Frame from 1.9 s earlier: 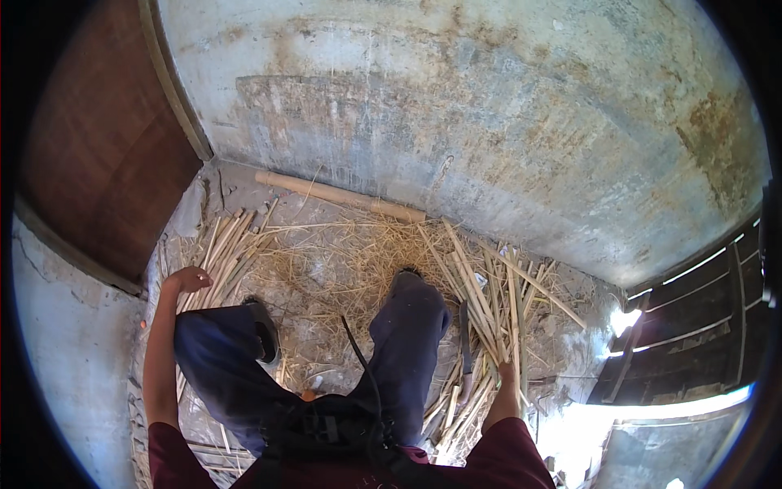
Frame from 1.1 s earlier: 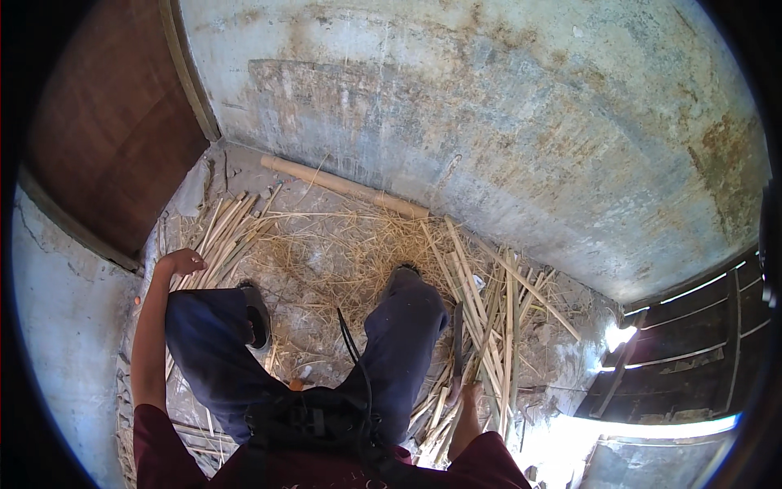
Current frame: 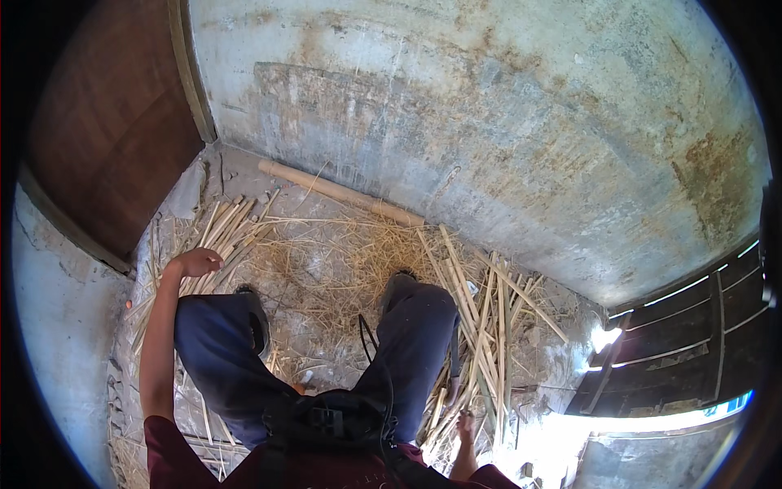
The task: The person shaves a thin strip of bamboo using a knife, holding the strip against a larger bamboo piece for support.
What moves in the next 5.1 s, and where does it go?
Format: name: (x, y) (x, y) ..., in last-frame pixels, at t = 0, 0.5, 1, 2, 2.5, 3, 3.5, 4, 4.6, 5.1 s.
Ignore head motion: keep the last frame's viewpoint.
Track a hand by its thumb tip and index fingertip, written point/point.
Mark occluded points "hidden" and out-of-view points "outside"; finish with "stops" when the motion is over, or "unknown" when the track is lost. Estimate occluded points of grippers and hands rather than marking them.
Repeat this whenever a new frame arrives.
long flat bamboo strip: hidden (551, 346) (445, 255) (336, 235) (318, 234) (281, 235) (263, 268) (291, 283) (291, 252) (297, 260)
knife with green handle: hidden (601, 369) (574, 293) (610, 204) (542, 216) (530, 205) (485, 177) (457, 175) (358, 216) (331, 230)
left hand: (217, 267)/(217, 267) (230, 259)/(228, 251) (283, 246)/(281, 200) (276, 243)/(292, 227) (273, 232)/(280, 212) (258, 253)/(238, 236) (253, 288)/(242, 274) (273, 306)/(279, 334) (297, 253)/(290, 279) (306, 263)/(305, 269)
right hand: (463, 408)/(459, 407) (591, 408)/(590, 409) (566, 304)/(576, 292) (595, 199)/(585, 181) (527, 223)/(514, 214) (511, 205)/(497, 201) (470, 174)/(462, 163) (449, 178)/(448, 163) (366, 222)/(359, 213) (343, 237)/(343, 228)

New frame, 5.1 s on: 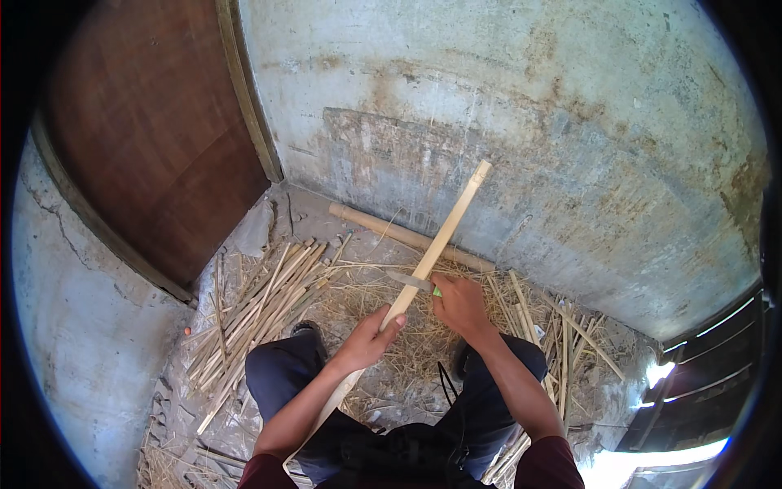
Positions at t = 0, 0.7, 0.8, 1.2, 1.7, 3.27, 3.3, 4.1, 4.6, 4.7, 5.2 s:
long flat bamboo strip: (393, 315) (392, 319) (393, 321) (395, 335) (397, 338) (398, 321) (398, 320) (398, 314) (404, 312) (406, 312) (400, 322)
knife with green handle: (425, 286) (440, 268) (446, 265) (477, 245) (476, 245) (481, 255) (481, 255) (421, 296) (432, 287) (454, 272) (444, 286)
left hand: (403, 319)/(400, 324) (395, 339)/(383, 333) (394, 343)/(382, 338) (387, 368)/(376, 363) (384, 379)/(372, 374) (401, 336)/(384, 337) (399, 334)/(383, 336) (401, 319)/(390, 326) (407, 320)/(394, 329) (407, 324)/(394, 331) (398, 340)/(386, 345)
right hand: (436, 293)/(436, 284) (453, 274)/(452, 268) (457, 272)/(456, 266) (486, 251)/(485, 244) (489, 251)/(486, 240) (456, 263)/(456, 277) (456, 263)/(456, 277) (435, 300)/(433, 292) (446, 289)/(446, 280) (469, 273)/(468, 265) (456, 289)/(452, 283)

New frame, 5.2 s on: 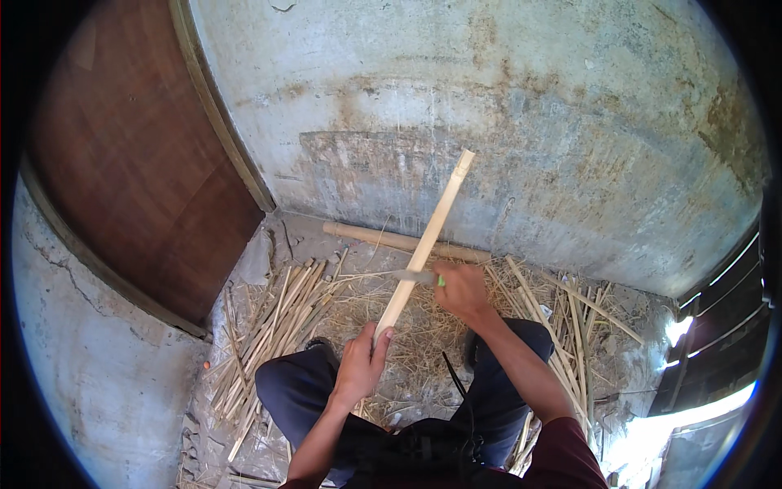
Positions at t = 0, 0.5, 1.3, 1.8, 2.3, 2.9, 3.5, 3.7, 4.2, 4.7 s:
long flat bamboo strip: (390, 317) (397, 324) (400, 320) (399, 331) (406, 337) (418, 344) (390, 330) (392, 331) (404, 329) (378, 325)
knife with green handle: (429, 278) (445, 262) (434, 273) (461, 241) (468, 239) (533, 212) (507, 224) (500, 216) (494, 220) (468, 247)
left hand: (391, 334)/(381, 340) (395, 341)/(387, 347) (397, 339)/(389, 348) (391, 356)/(393, 368) (393, 367)/(389, 379) (394, 382)/(390, 388) (362, 366)/(361, 387) (367, 365)/(365, 387) (377, 363)/(384, 381) (379, 354)/(376, 361)
right hand: (441, 279)/(437, 274) (447, 267)/(444, 261) (441, 270)/(440, 264) (469, 240)/(470, 240) (473, 237)/(471, 234) (528, 213)/(526, 213) (496, 220)/(481, 220) (488, 213)/(462, 213) (467, 225)/(461, 220) (458, 250)/(451, 246)

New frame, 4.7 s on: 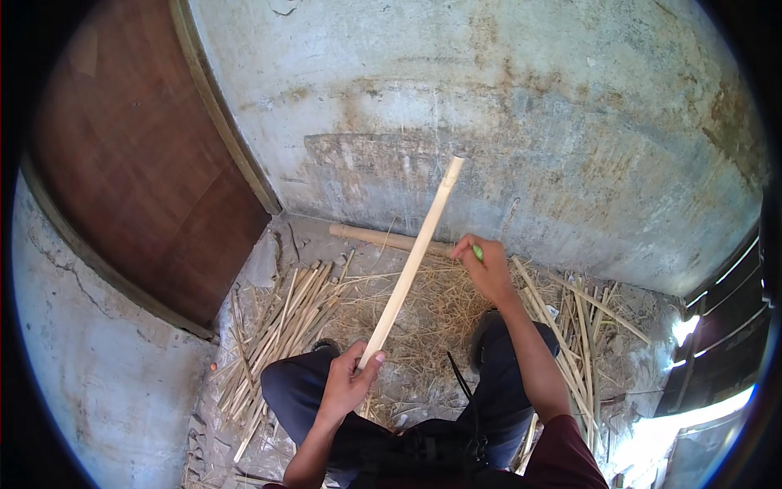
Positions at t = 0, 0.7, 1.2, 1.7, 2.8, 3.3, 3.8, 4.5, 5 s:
long flat bamboo strip: (384, 326) (400, 322) (399, 320) (393, 325) (415, 346) (401, 335) (402, 333) (404, 333) (382, 324)
knife with green handle: (473, 248) (423, 297) (431, 282) (429, 283) (501, 214) (498, 226) (487, 231) (485, 220) (430, 271)
left hand: (384, 355)/(381, 362) (400, 349)/(390, 357) (398, 354)/(388, 363) (395, 357)/(381, 364) (399, 395)/(386, 399) (385, 379)/(384, 388) (388, 373)/(381, 382) (391, 373)/(385, 377) (378, 361)/(372, 371)
right hand: (463, 251)/(456, 247) (426, 295)/(424, 288) (441, 269)/(442, 267) (435, 279)/(434, 275) (493, 220)/(490, 220) (487, 223)/(469, 223) (477, 226)/(462, 221) (492, 217)/(490, 225) (436, 271)/(445, 273)

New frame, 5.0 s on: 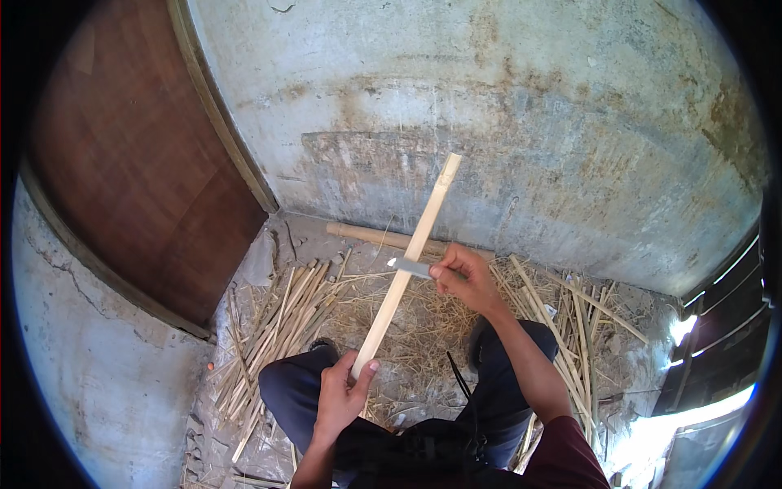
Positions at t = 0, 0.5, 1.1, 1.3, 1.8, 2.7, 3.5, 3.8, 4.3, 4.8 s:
long flat bamboo strip: (380, 325) (376, 319) (382, 320) (385, 322) (384, 323) (392, 321) (399, 319) (403, 323) (402, 327) (406, 335)
knife with green handle: (428, 271) (415, 282) (425, 261) (437, 253) (431, 264) (432, 275) (426, 291) (439, 271) (436, 279) (445, 269)
left hand: (375, 363)/(370, 372) (373, 354)/(368, 364) (379, 357)/(375, 361) (380, 359)/(376, 363) (380, 360)/(375, 364) (391, 353)/(378, 357) (398, 356)/(387, 364) (398, 360)/(389, 370) (399, 364)/(385, 371) (400, 372)/(387, 377)
right hand: (434, 272)/(443, 274) (420, 281)/(430, 285) (434, 265)/(442, 269) (440, 258)/(447, 265) (441, 257)/(446, 263) (432, 277)/(431, 267) (430, 285)/(434, 281) (442, 269)/(444, 267) (442, 268)/(442, 265) (450, 264)/(446, 260)

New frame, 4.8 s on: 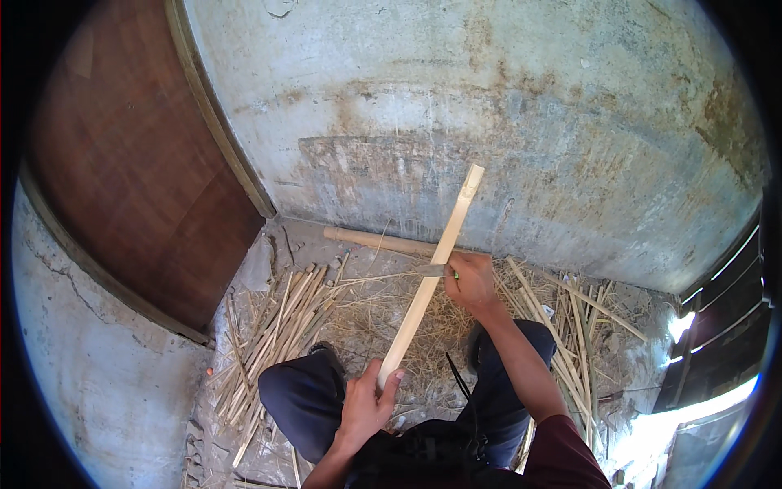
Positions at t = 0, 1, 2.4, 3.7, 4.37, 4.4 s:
long flat bamboo strip: (404, 336) (396, 346) (373, 328) (370, 338) stops
knife with green handle: (442, 270) (499, 218) (392, 274) (417, 264) (406, 277) (405, 279)
left hand: (400, 373)/(387, 378) (391, 387)/(378, 390) (380, 311)/(390, 322) (377, 328)/(383, 340) (376, 337)/(375, 341) (376, 338)/(374, 342)
right hand: (447, 266)/(443, 261) (493, 216)/(481, 219) (400, 286)/(404, 276) (426, 266)/(429, 264) (411, 282)/(418, 279) (410, 284)/(417, 281)

